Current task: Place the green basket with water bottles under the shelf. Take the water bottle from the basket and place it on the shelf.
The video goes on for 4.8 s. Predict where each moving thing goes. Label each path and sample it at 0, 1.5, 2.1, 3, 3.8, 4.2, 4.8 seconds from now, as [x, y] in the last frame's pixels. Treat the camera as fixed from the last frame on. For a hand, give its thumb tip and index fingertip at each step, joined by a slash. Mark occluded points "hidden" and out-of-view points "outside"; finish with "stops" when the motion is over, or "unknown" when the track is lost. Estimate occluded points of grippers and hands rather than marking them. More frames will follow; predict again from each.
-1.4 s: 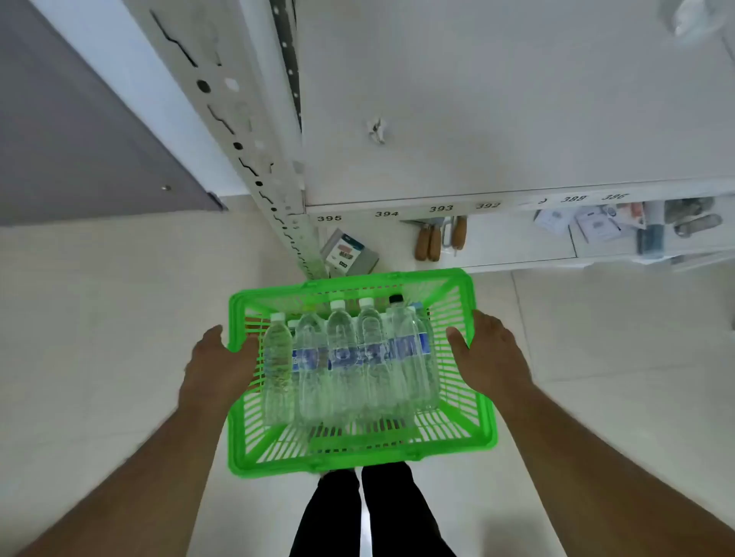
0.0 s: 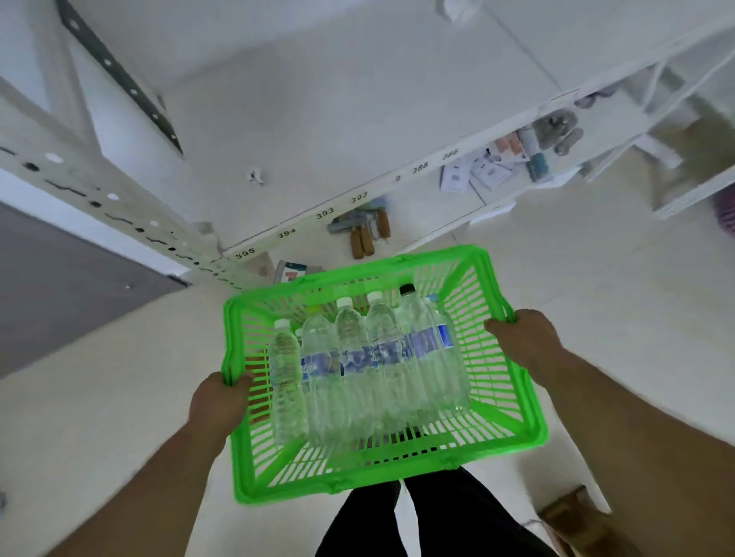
green plastic basket: [379, 373] outside outside [721, 272] [710, 272] stops
clear bottle with white cap: [388, 359] [388, 359] [388, 359] [388, 359] [388, 359] [388, 359] [723, 275]
clear bottle with black cap: [421, 354] [421, 354] [421, 354] [421, 354] [421, 354] [421, 354] outside
left hand: [250, 370]/[240, 391] outside outside [705, 213]/[693, 212] [719, 227]/[716, 216] outside/[727, 254] [734, 284]/[712, 275]
right hand: [484, 321]/[499, 336] outside outside outside outside outside outside

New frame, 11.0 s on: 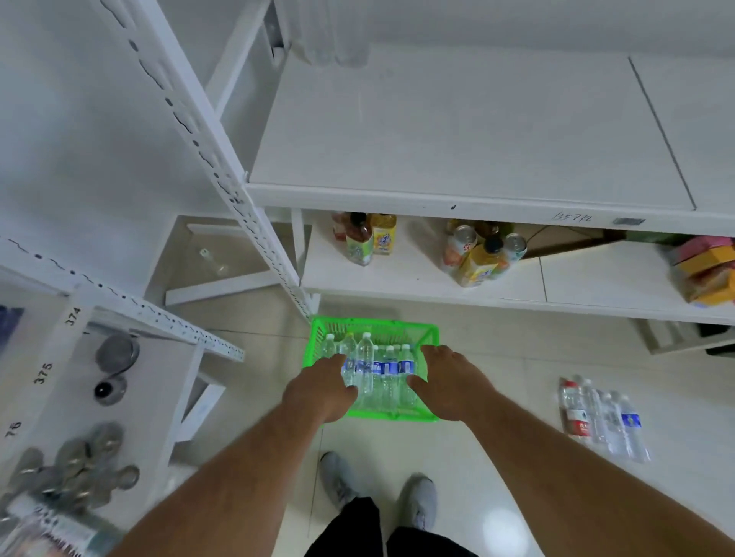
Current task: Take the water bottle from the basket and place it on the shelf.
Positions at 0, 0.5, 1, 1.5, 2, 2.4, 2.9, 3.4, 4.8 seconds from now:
clear bottle with green cap: [347, 363] [347, 363] [347, 363] [348, 362] [335, 342] [307, 330] [297, 313] [392, 237] [309, 22]
clear bottle with white cap: [365, 365] [365, 365] [365, 365] [366, 365] [372, 334] [363, 299] [416, 285] [525, 177] [367, 25]
left hand: [356, 385]/[343, 350] [344, 364]/[329, 350] [352, 371]/[335, 366] [354, 375]/[342, 369] [341, 362]/[328, 360] [315, 364]/[309, 335] [311, 396]/[290, 327] [415, 306]/[392, 249] [324, 46]/[301, 24]
right hand: [409, 374]/[425, 349] [367, 357]/[382, 352] [362, 351]/[372, 359] [360, 349]/[369, 356] [365, 318]/[378, 322] [343, 277]/[356, 261] [398, 252]/[418, 211] [582, 120]/[565, 77] outside

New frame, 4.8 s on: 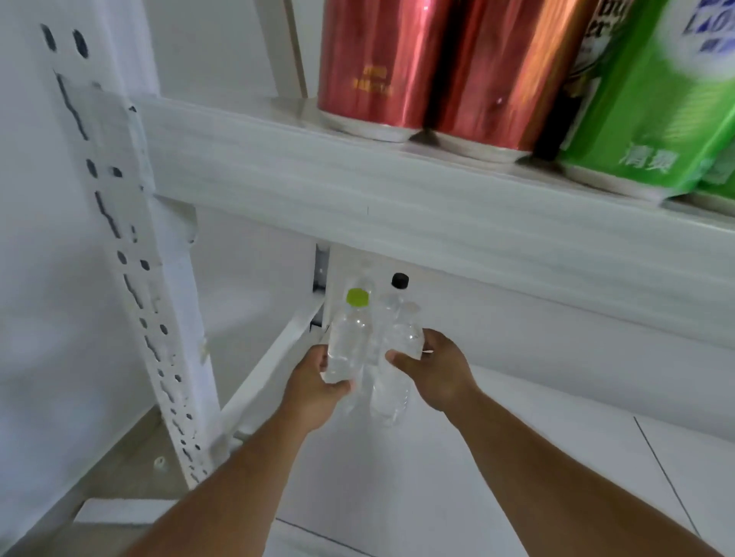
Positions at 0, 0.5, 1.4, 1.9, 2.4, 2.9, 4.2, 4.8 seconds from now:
clear bottle with green cap: [347, 348] [358, 325] [353, 331] stops
clear bottle with white cap: [397, 364] [391, 337] [384, 343] stops
left hand: [355, 383]/[340, 358] [362, 354]/[350, 333] [338, 449]/[337, 389] outside/[339, 501] outside outside outside outside
right hand: [387, 353]/[400, 344] [382, 326]/[394, 320] [371, 432]/[397, 394] outside/[411, 533] outside outside outside outside

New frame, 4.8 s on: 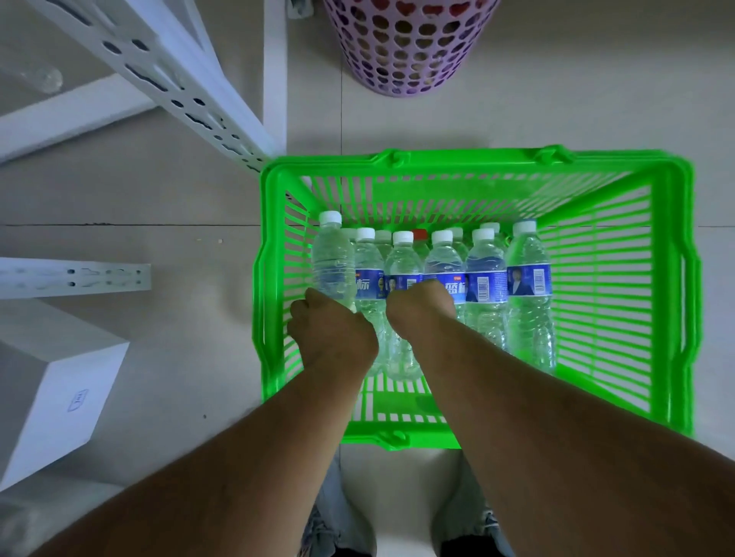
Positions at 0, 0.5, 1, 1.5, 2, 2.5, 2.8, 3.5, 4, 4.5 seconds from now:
clear bottle with white cap: [334, 281] [342, 283] [344, 291] [348, 296] [352, 317] hidden hidden hidden hidden hidden
water bottle with blue label: [402, 302] [402, 302] [395, 304] [394, 306] [503, 258] hidden hidden hidden hidden hidden
left hand: [355, 314]/[318, 301] [373, 311]/[329, 294] [368, 326]/[345, 307] [368, 329]/[341, 303] [409, 388]/[357, 321] unknown
right hand: [396, 298]/[398, 304] [410, 302]/[412, 312] [386, 290]/[413, 291] [374, 287]/[411, 290] [472, 220]/[491, 210] unknown

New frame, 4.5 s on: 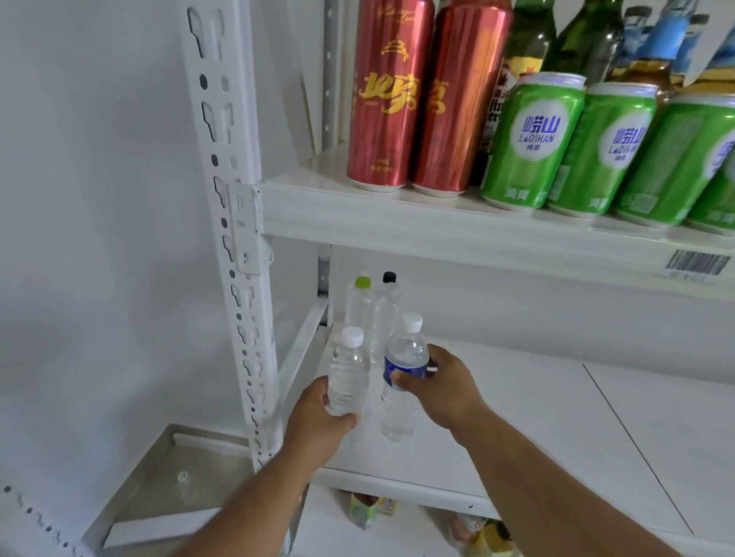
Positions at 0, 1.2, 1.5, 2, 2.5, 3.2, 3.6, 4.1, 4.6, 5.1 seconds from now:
clear bottle with white cap: [347, 385] [354, 347] [353, 343] [352, 344] [352, 344] [352, 344] hidden hidden hidden hidden
water bottle with blue label: [403, 377] [386, 348] [385, 350] [381, 349] [381, 349] [381, 349] hidden hidden hidden hidden
left hand: [361, 414]/[348, 386] [366, 361]/[354, 340] [366, 367]/[352, 335] [359, 423]/[350, 381] outside/[375, 501] outside outside outside outside outside
right hand: [394, 378]/[405, 351] [380, 345]/[390, 330] [382, 355]/[399, 341] [390, 422]/[407, 390] outside/[430, 512] outside outside outside outside outside

